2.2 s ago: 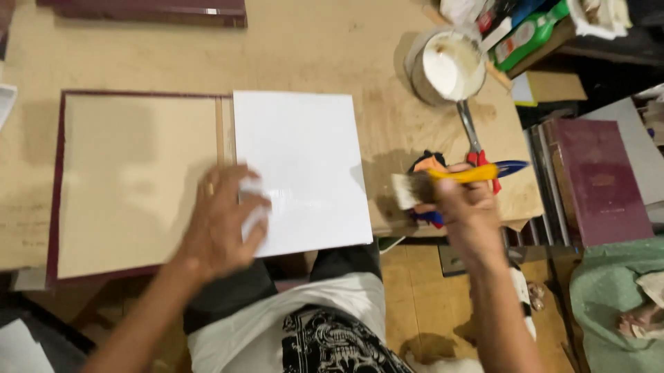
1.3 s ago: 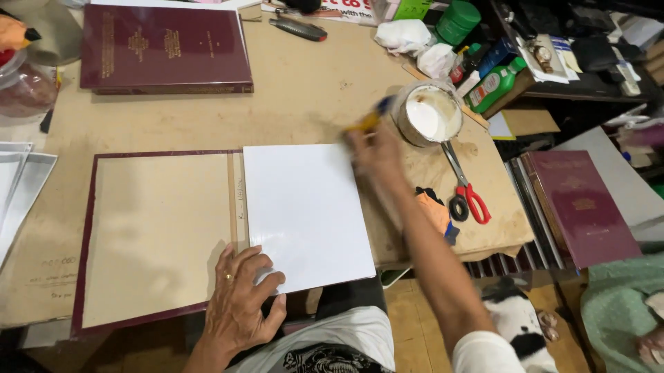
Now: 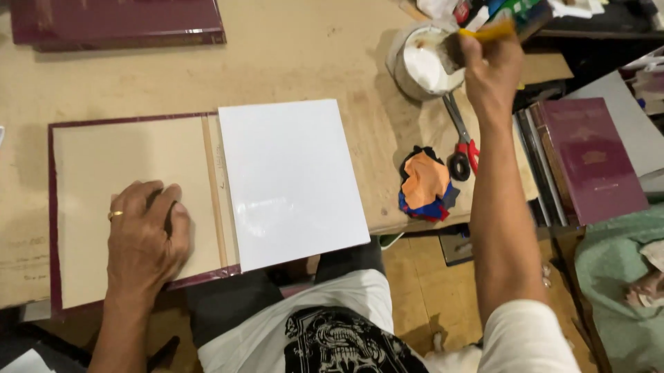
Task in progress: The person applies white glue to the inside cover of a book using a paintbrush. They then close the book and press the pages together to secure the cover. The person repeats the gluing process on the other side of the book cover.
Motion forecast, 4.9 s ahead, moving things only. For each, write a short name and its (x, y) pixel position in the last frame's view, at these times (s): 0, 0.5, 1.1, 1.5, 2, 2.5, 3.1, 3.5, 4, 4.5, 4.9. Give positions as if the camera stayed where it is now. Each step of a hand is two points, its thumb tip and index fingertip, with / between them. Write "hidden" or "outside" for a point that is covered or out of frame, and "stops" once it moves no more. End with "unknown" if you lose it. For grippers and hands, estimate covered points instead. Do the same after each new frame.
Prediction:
yellow paintbrush with blue handle tip: (486, 35) (473, 33) (499, 63) (341, 99) (208, 188) (184, 117) (226, 101) (201, 239) (203, 253) (259, 152) (222, 140)
left hand: (174, 210)/(176, 191) (177, 212)/(177, 202) (173, 210)/(172, 202) (156, 198)/(154, 181) (158, 196)/(156, 179) (147, 197)/(150, 179) stops
right hand: (470, 36)/(478, 36) (451, 37)/(464, 41) (473, 70)/(487, 83) (327, 115)/(335, 101) (226, 190)/(221, 190) (201, 127)/(200, 121) (225, 113)/(216, 102) (207, 238)/(201, 229) (209, 247)/(198, 244) (259, 160)/(248, 145) (214, 157)/(214, 134)

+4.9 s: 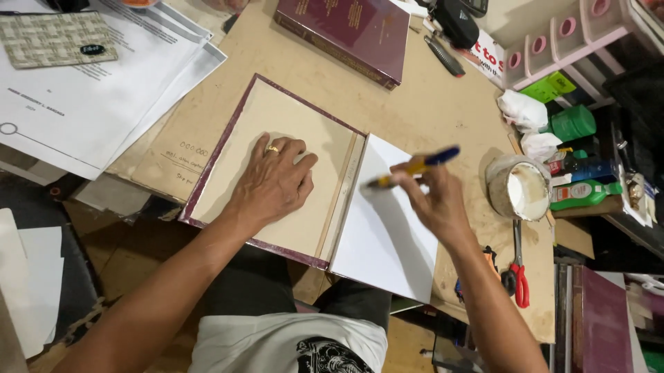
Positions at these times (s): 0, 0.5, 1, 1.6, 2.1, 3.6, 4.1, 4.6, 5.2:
yellow paintbrush with blue handle tip: (408, 170) (342, 212) (418, 185) (375, 110) (375, 127) (518, 236) (528, 246) stops
right hand: (394, 178)/(402, 162) (351, 217)/(344, 210) (403, 194)/(402, 181) (368, 127)/(376, 118) (363, 148)/(372, 139) (522, 233)/(513, 235) (500, 283)/(487, 276) (474, 308)/(454, 308) (472, 238)/(435, 235)

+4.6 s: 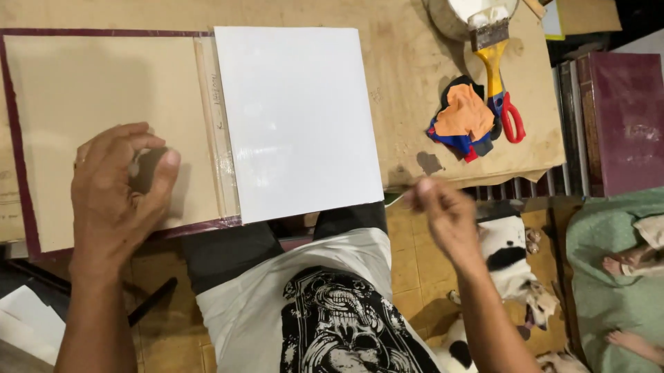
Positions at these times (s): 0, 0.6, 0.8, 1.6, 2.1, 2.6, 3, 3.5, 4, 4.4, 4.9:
yellow paintbrush with blue handle tip: (493, 64) (493, 64) (493, 64) (493, 64) (493, 64) (493, 64) (493, 64) (526, 28) (244, 135) outside (242, 168)
maroon hardcover book with white pages: (205, 130) (205, 130) (205, 130) (208, 136) (211, 137) (213, 133) (203, 144) (196, 133) stops
left hand: (175, 159)/(161, 147) (165, 160)/(151, 142) (62, 142)/(35, 125) outside outside/(19, 93) (20, 107)/(43, 98) (6, 115)/(2, 102) (269, 238)/(256, 212) (272, 235)/(257, 213) (274, 236)/(256, 216) (198, 206)/(181, 184)
right hand: (426, 181)/(408, 190) (405, 96)/(366, 113) (389, 97)/(360, 105) (381, 117)/(358, 112) (382, 123)/(363, 116) (375, 124)/(359, 118) (473, 57)/(453, 62) (537, 19)/(518, 29) (241, 149)/(237, 135) (230, 6)/outside (241, 182)/(236, 173)

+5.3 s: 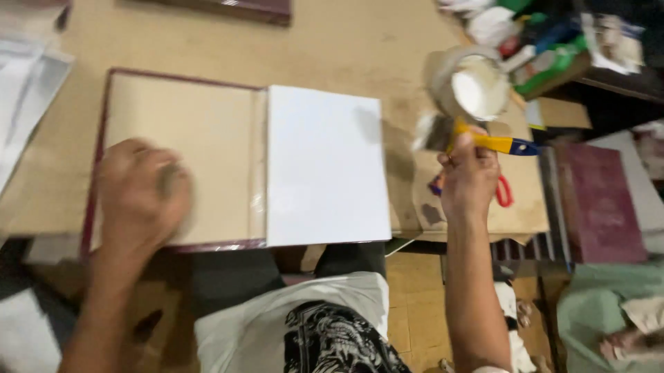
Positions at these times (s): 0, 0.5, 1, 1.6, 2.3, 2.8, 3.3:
yellow paintbrush with blue handle tip: (473, 139) (495, 144) stops
maroon hardcover book with white pages: (247, 164) (247, 164) (243, 169) (250, 164) (260, 164) (261, 161) (359, 112)
left hand: (178, 173)/(173, 160) (103, 141)/(70, 126) (126, 141)/(105, 114) (127, 123)/(124, 100) (137, 117)/(132, 95) (144, 85)/(147, 58) (336, 183)/(320, 93)
right hand: (461, 142)/(459, 139) (474, 147)/(473, 147) (412, 231)/(397, 226) (388, 177)/(371, 172) (388, 181)/(375, 177) (396, 168)/(375, 146) (356, 226)/(380, 154)

